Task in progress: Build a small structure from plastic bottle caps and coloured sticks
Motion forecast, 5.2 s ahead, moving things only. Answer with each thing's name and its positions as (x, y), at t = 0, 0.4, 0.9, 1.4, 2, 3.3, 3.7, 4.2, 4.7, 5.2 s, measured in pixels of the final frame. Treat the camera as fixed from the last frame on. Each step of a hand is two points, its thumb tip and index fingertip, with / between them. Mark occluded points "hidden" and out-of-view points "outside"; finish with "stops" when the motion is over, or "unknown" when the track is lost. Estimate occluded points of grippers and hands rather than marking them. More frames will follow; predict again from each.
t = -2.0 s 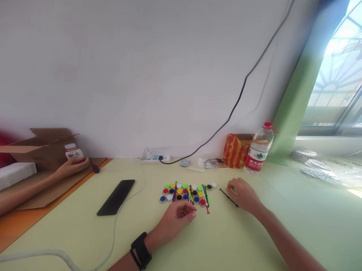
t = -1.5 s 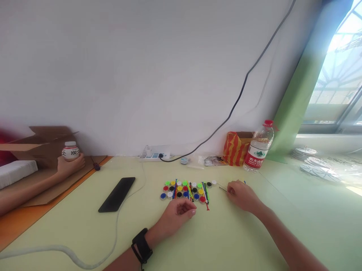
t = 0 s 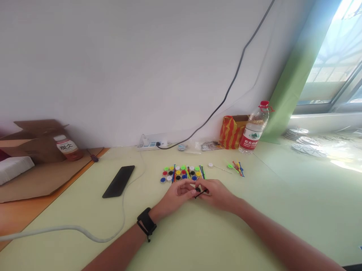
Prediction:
black arrow stick: (201, 193) (195, 187) (193, 184) (193, 186) (193, 190) (185, 177) (191, 182) (197, 201) stops
black plastic cap: (199, 189) (194, 191) (193, 188) (194, 188) (192, 190) (185, 175) (190, 182) (196, 200) stops
white arrow stick: (223, 169) (223, 169) (223, 169) (223, 169) (223, 169) (223, 169) (219, 171) (214, 174) (210, 176) (194, 183)
white plastic cap: (210, 165) (210, 165) (210, 165) (210, 165) (210, 165) (210, 165) (210, 165) (213, 167) (207, 174) (191, 184)
left hand: (196, 192)/(198, 185) (195, 191)/(198, 187) (196, 194)/(197, 184) (196, 192)/(198, 187) (195, 193)/(193, 191) (183, 177)/(184, 173) (191, 188)/(191, 179) (197, 199)/(197, 191) (190, 183)/(190, 178) (193, 186)/(196, 181)
right hand: (200, 194)/(197, 190) (203, 189)/(202, 190) (200, 184)/(196, 183) (198, 188)/(194, 186) (198, 190)/(199, 191) (223, 170)/(221, 170) (224, 168)/(220, 169) (215, 173)/(212, 168) (209, 175)/(209, 174) (203, 185)/(190, 179)

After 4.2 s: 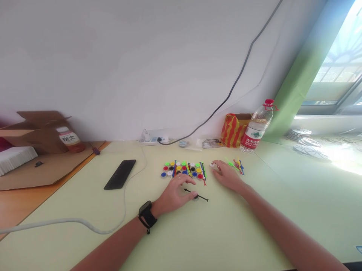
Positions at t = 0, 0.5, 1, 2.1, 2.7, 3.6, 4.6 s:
black arrow stick: (196, 196) (196, 196) (196, 196) (196, 196) (196, 196) (215, 166) (220, 168)
white arrow stick: (214, 170) (210, 172) (195, 178) (191, 183) (192, 184) (185, 171) (177, 184)
white plastic cap: (213, 164) (207, 170) (191, 179) (193, 182) (192, 180) (183, 170) (180, 175)
green cap-and-stick spinner: (231, 164) (231, 164) (231, 164) (231, 164) (231, 164) hidden (221, 165)
left hand: (196, 194)/(197, 186) (190, 178)/(190, 173) (193, 181)/(195, 177) (194, 185)/(197, 183) (190, 180)/(191, 177) (176, 164)/(182, 168) (185, 170)/(183, 184)
right hand: (215, 170)/(211, 165) (209, 171)/(209, 171) (203, 181)/(190, 175) (196, 183)/(195, 180) (200, 181)/(197, 176) (215, 168)/(215, 170) (221, 170)/(220, 168)

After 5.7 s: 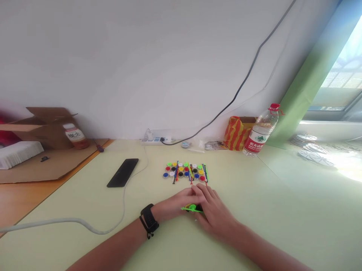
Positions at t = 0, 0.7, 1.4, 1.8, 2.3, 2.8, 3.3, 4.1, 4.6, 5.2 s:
white arrow stick: hidden (193, 200) (185, 202) stops
small clear plastic bag: hidden hidden (224, 144) (203, 172) (193, 180) (192, 197) (197, 181) (195, 180) (199, 180) (197, 178)
left hand: (206, 198)/(210, 199) (197, 216)/(203, 194) (194, 184)/(197, 176) (190, 176)/(184, 155) (183, 167)/(183, 170) (194, 180)/(197, 183) (184, 169)/(186, 166) (183, 168)/(184, 165) (194, 181)/(195, 176) (192, 180)/(191, 174)
right hand: (198, 209)/(191, 189) (211, 167)/(209, 161) (227, 138)/(225, 134) (215, 167)/(211, 157) (214, 170)/(213, 170) (200, 187)/(198, 180) (213, 173)/(210, 161) (209, 172)/(210, 164) (212, 175)/(210, 168) (207, 171)/(205, 172)

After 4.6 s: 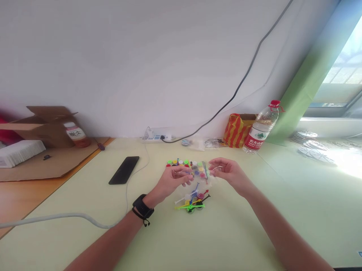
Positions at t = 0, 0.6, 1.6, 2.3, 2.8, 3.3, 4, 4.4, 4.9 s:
white arrow stick: (184, 198) (184, 198) (184, 198) (184, 198) (185, 179) (191, 160) (180, 173) (182, 175) (180, 172)
white plastic cap: (187, 197) (187, 197) (187, 197) (187, 197) (185, 179) (190, 163) (178, 176) (180, 180) (177, 176)
blue cap-and-stick spinner: (195, 194) (195, 194) (195, 194) (195, 194) (195, 194) (195, 194) (195, 183) (197, 154) (187, 166)
small clear plastic bag: (199, 177) (196, 175) (180, 170) (179, 170) (177, 169) (183, 170) (181, 170) (183, 173) (182, 169)
left hand: (194, 178)/(195, 173) (191, 176)/(191, 171) (183, 169)/(183, 153) (183, 172)/(175, 152) (182, 172)/(174, 152) (187, 177)/(181, 155) (187, 176)/(178, 155) (189, 179)/(184, 156) (187, 176)/(180, 157)
right hand: (211, 172)/(210, 165) (207, 168)/(205, 169) (200, 168)/(187, 164) (193, 171)/(196, 177) (188, 183)/(190, 189) (196, 150)/(196, 147) (203, 180)/(200, 185) (205, 151)/(204, 149) (204, 193)/(198, 194)

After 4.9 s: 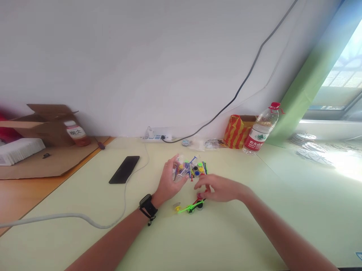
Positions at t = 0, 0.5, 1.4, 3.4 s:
red cap-and-stick spinner: (200, 196) (211, 167) (188, 161) (189, 177)
small clear plastic bag: (182, 169) (184, 171) (180, 167) (184, 178)
left hand: (187, 176)/(180, 157) (189, 179)/(184, 158) (184, 173)/(180, 157) (196, 183)/(196, 173)
right hand: (205, 193)/(199, 194) (212, 170)/(208, 168) (210, 207)/(213, 202) (187, 196)/(189, 197)

